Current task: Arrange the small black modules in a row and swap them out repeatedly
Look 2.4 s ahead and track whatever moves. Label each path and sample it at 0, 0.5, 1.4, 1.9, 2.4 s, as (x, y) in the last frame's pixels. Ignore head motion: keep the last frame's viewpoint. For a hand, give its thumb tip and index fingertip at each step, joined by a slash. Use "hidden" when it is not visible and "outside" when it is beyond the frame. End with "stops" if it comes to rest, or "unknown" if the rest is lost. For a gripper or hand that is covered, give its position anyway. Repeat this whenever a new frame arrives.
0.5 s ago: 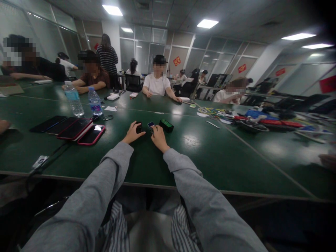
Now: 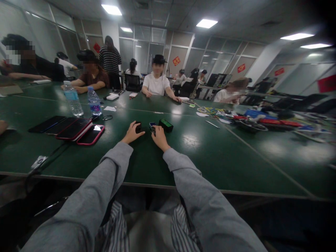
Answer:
small module with exposed electronics: (153, 127) (154, 128) (206, 144) (251, 157) (251, 157)
left hand: (144, 133)/(140, 124) (144, 133)/(140, 124) (146, 134)/(141, 124) (134, 125)/(136, 121) (135, 131)/(137, 122)

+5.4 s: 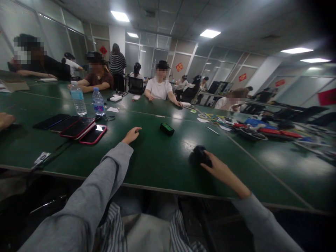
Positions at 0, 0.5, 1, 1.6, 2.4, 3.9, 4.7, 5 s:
black module cover: (202, 155) (142, 131) (141, 130) (141, 130) (139, 128) (142, 127) (145, 126) (144, 125)
black module cover with glossy top: (167, 129) (167, 129) (167, 129) (166, 129) (164, 128) (155, 128) (156, 127) (157, 126)
left hand: (138, 133)/(141, 129) (140, 127)/(137, 122) (139, 127)/(138, 121) (142, 129)/(142, 125) (137, 126)/(140, 123) (148, 131)/(143, 124) (150, 133)/(148, 124) (149, 131)/(147, 122)
right hand: (203, 163)/(205, 151) (147, 142)/(149, 131) (148, 143)/(148, 133) (164, 134)/(166, 127) (162, 135)/(162, 130) (156, 134)/(158, 125) (154, 133)/(156, 124) (154, 131)/(156, 124)

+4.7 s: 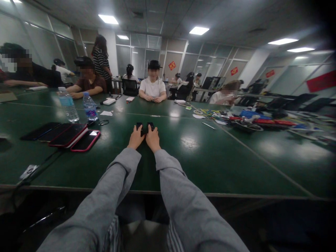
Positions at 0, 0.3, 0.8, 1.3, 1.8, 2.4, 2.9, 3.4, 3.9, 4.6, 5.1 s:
black module cover: (139, 127) (138, 126) (138, 124) (138, 124) (138, 124) (139, 124) (126, 120) (127, 125) stops
black module cover with glossy top: (150, 127) (151, 126) (151, 125) (151, 125) (152, 125) (152, 125) (152, 125) (152, 125) (152, 126) (157, 125) (157, 125)
left hand: (145, 134)/(142, 125) (144, 132)/(141, 123) (143, 133)/(142, 124) (142, 132)/(145, 125) (142, 133)/(146, 130) (141, 133)/(145, 129) (129, 129)/(132, 123) (130, 132)/(134, 128) (136, 130)/(138, 126) (138, 132)/(139, 128) (138, 133)/(139, 128)
right hand: (149, 133)/(150, 125) (148, 132)/(150, 125) (148, 132)/(150, 124) (149, 133)/(151, 125) (150, 132)/(151, 123) (151, 133)/(150, 124) (150, 133)/(150, 125) (151, 133)/(150, 125) (152, 133)/(151, 125) (156, 133)/(155, 125) (157, 133)/(157, 125)

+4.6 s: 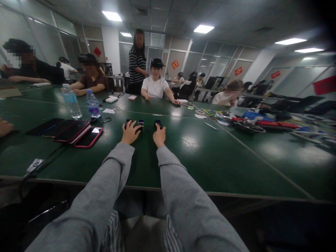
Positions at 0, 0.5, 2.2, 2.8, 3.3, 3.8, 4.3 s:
black module cover with glossy top: (159, 125) (159, 125) (151, 127) stops

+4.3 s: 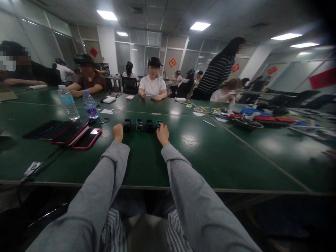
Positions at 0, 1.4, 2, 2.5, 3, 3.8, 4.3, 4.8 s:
small module with exposed electronics: (160, 125) hidden hidden (259, 163) (259, 163) (259, 163) (259, 163) hidden

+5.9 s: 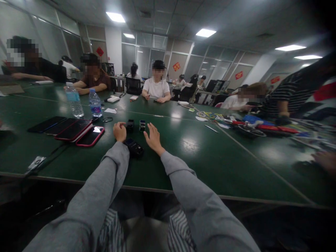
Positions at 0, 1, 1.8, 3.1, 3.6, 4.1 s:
black module cover: (130, 125) (146, 128) stops
small module with exposed electronics: (142, 125) (158, 129) (158, 130) hidden hidden (277, 179)
left hand: (123, 127)/(126, 124) (148, 131)/(147, 127) (148, 131)/(147, 126) (136, 133)/(135, 129) stops
right hand: (145, 133)/(146, 125) (159, 134)/(162, 128) (156, 134)/(162, 128) unknown

